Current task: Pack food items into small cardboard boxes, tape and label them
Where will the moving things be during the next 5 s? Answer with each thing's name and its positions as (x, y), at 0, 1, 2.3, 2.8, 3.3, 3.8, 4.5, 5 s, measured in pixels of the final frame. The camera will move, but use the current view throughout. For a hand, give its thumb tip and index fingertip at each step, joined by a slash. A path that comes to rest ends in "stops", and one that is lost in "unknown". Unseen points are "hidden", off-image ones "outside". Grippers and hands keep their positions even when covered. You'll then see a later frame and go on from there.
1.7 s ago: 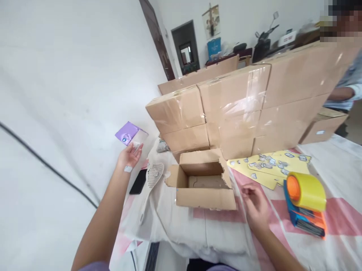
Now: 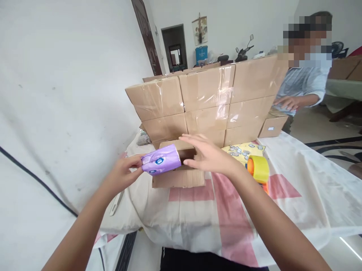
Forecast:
purple tissue pack: (161, 160) (177, 161) (182, 166) (185, 166) (188, 166) (189, 167) (189, 169) (173, 176)
small cardboard box: (178, 170) (178, 170) (183, 170) (186, 169) (186, 170) (186, 172) (186, 171) (184, 174)
left hand: (148, 168)/(136, 173) (161, 158)/(163, 154) (154, 175)/(150, 167) (173, 166)/(173, 169) (179, 165)/(182, 167) unknown
right hand: (185, 161)/(179, 138) (179, 148)/(182, 155) (202, 152)/(200, 146) (207, 155)/(206, 147) stops

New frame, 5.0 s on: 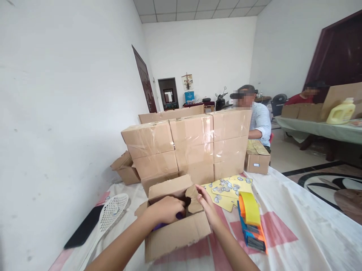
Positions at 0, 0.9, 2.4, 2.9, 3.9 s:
purple tissue pack: (161, 224) (175, 212) hidden hidden hidden
small cardboard box: (174, 221) (173, 220) (176, 206) (175, 209) (175, 216)
blue and orange tape dispenser with yellow roll: (251, 221) (251, 221) (251, 221) (251, 221) (223, 244)
right hand: (197, 196)/(195, 187) (197, 197)/(195, 187) (201, 195)/(200, 185) (261, 199)/(272, 193) (237, 232)/(226, 244)

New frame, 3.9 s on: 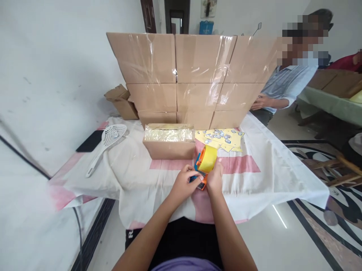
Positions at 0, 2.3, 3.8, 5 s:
blue and orange tape dispenser with yellow roll: (204, 166) (211, 190) (209, 183) hidden
strip of clear tape: hidden hidden (196, 214) (155, 180)
left hand: (203, 178)/(205, 178) (185, 214)/(188, 226) (188, 213)/(189, 222) (153, 190)/(158, 184)
right hand: (220, 158)/(208, 165) (249, 198)/(219, 195) (237, 182)/(218, 171) unknown

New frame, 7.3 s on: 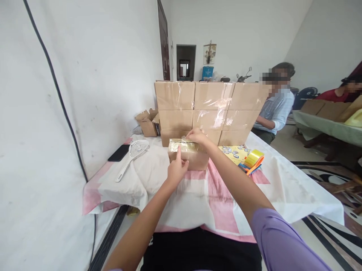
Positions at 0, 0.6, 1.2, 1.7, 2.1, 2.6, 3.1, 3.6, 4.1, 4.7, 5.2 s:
left hand: (187, 162)/(178, 147) (186, 162)/(178, 148) (183, 162)/(183, 150) (184, 163)/(182, 149) (184, 163)/(182, 150) (184, 163)/(181, 151) (184, 163)/(181, 151) (185, 169)/(182, 160) (179, 151)/(177, 150) (177, 155)/(176, 159) (173, 135)/(172, 136)
right hand: (183, 140)/(185, 140) (185, 141)/(186, 143) (189, 144)/(187, 144) (188, 140)/(187, 143) (189, 139)/(188, 140) (189, 137)/(190, 139) (184, 141)/(185, 135) (186, 140)/(183, 131) (184, 143)/(182, 137) (183, 156)/(187, 160) (201, 158)/(197, 152)

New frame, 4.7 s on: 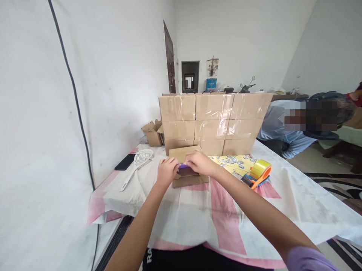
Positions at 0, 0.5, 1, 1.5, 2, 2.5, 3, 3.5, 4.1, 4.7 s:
left hand: (179, 164)/(178, 168) (175, 144)/(174, 145) (175, 143)/(173, 139) (179, 154)/(177, 149) (181, 165)/(185, 161) (183, 168)/(187, 160) (183, 167)/(184, 157) (184, 167)/(182, 154) (183, 168)/(183, 153) (183, 169)/(187, 163)
right hand: (184, 165)/(188, 169) (200, 167)/(197, 161) (192, 168)/(194, 149) (191, 156)/(193, 143) (196, 149)/(193, 149) (191, 150)/(189, 139) (190, 148)/(190, 148) (189, 153)/(182, 146) (188, 153)/(181, 145) (187, 156)/(182, 151)

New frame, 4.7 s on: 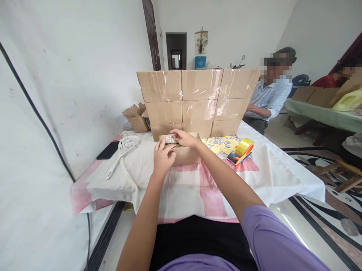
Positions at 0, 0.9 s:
left hand: (171, 152)/(175, 145) (176, 140)/(175, 136)
right hand: (175, 139)/(170, 134) (180, 131)/(175, 127)

